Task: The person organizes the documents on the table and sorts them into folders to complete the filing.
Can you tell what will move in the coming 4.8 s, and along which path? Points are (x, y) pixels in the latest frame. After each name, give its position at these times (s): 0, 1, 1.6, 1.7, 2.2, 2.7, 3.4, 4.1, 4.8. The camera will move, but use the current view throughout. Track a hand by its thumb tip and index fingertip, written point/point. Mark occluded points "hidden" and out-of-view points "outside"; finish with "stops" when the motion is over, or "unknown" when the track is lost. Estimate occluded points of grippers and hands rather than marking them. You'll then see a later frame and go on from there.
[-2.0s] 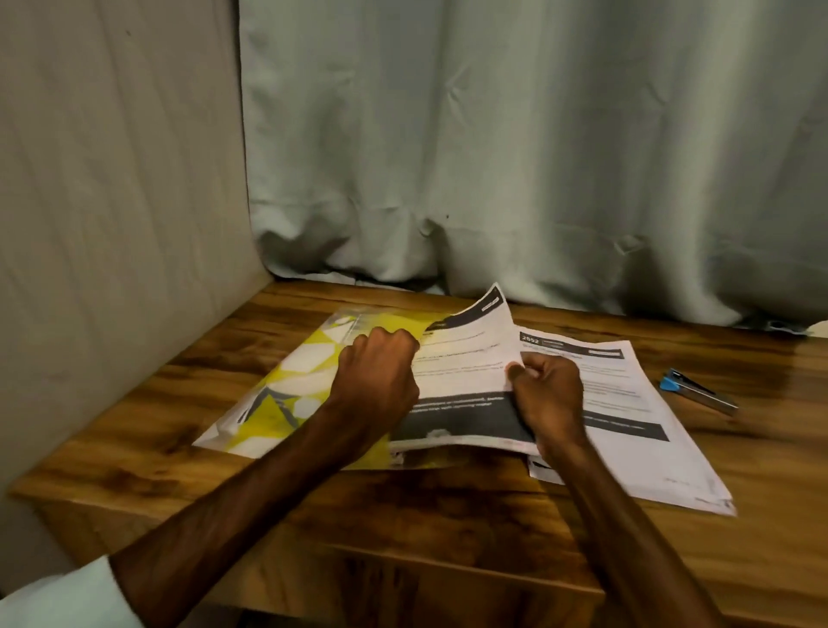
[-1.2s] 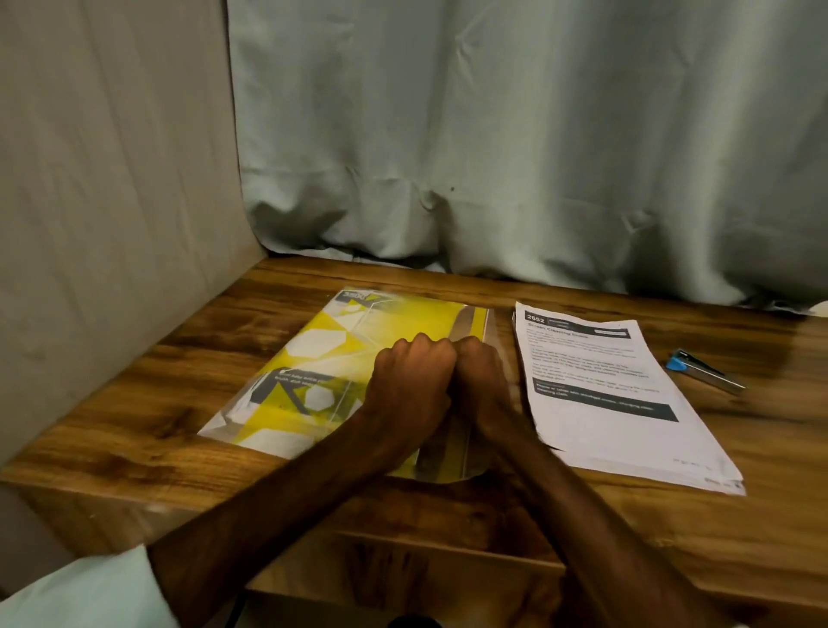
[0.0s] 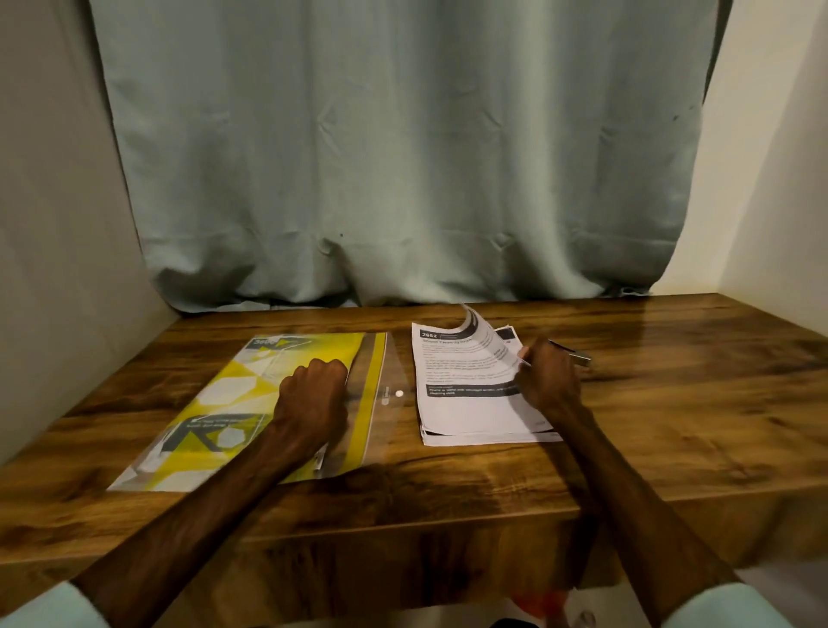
yellow patterned plastic folder: (263, 405) (255, 405) (243, 400) (239, 401) (229, 406) (232, 407) (243, 411) (252, 407) (261, 408)
printed paper set with dark middle stripe: (475, 379) (471, 343) (430, 382) (416, 376) (354, 382) (329, 394) (314, 392) hidden hidden
printed paper set with dark header and footer: hidden (488, 424) (488, 424) (488, 424) (488, 424) (488, 424) (488, 424) (488, 424) (477, 399)
left hand: (329, 398)/(335, 376) (319, 392)/(327, 367) (305, 369)/(310, 347) (309, 368)/(312, 347) (293, 385)/(315, 356) (297, 377)/(313, 349) (294, 374)/(310, 348) (309, 388)/(323, 363) (321, 390)/(332, 368)
right hand: (516, 372)/(525, 362) (511, 335)/(510, 323) (478, 371)/(462, 359) (445, 362)/(450, 359) (416, 354)/(415, 352) (369, 368)/(367, 361) (330, 396)/(333, 389) (483, 382)/(508, 363) (506, 377)/(517, 367)

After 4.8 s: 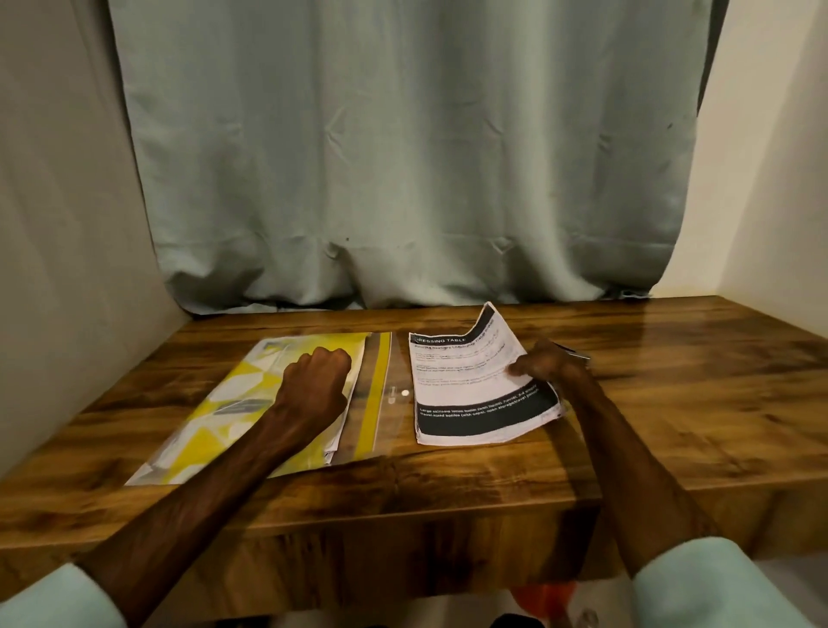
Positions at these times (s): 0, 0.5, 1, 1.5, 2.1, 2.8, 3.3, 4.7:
yellow patterned plastic folder: (272, 403) (265, 401) (254, 402) (251, 404) (253, 402) (259, 405) (255, 406) (325, 428)
printed paper set with dark header and footer: (476, 382) (428, 319) (382, 388) (336, 379) (302, 385) (289, 396) (286, 405) hidden
left hand: (329, 386)/(339, 365) (324, 386)/(332, 362) (322, 372)/(328, 347) (319, 369)/(330, 351) (316, 371)/(325, 329) (317, 372)/(322, 328) (324, 374)/(324, 341) (348, 394)/(346, 381)
right hand: (507, 375)/(517, 365) (483, 333)/(482, 320) (473, 370)/(466, 367) (410, 360)/(406, 359) (352, 389)/(354, 386) (337, 388)/(352, 379) (344, 390)/(341, 402) (372, 385)/(363, 384)

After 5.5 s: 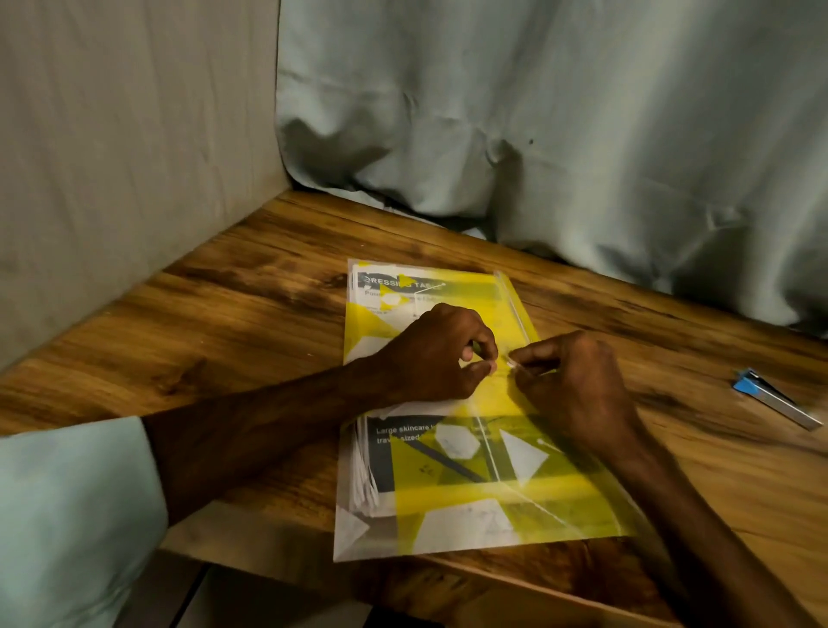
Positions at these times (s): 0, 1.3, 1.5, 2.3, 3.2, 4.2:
yellow patterned plastic folder: (453, 404) (430, 390) (358, 369) (287, 333) (319, 319) (319, 319)
blue and silver stapler: (775, 399) (775, 399) (775, 399) (775, 399) (769, 394) (457, 247)
left hand: (495, 365)/(493, 362) (464, 357)/(464, 351) (390, 323)/(395, 309) (329, 310)/(349, 284) (631, 393)/(609, 384) (420, 276)/(415, 258)
right hand: (523, 369)/(508, 355) (480, 386)/(480, 351) (411, 366)/(422, 330) (326, 344)/(369, 302) (804, 436)/(799, 429) (470, 256)/(473, 259)

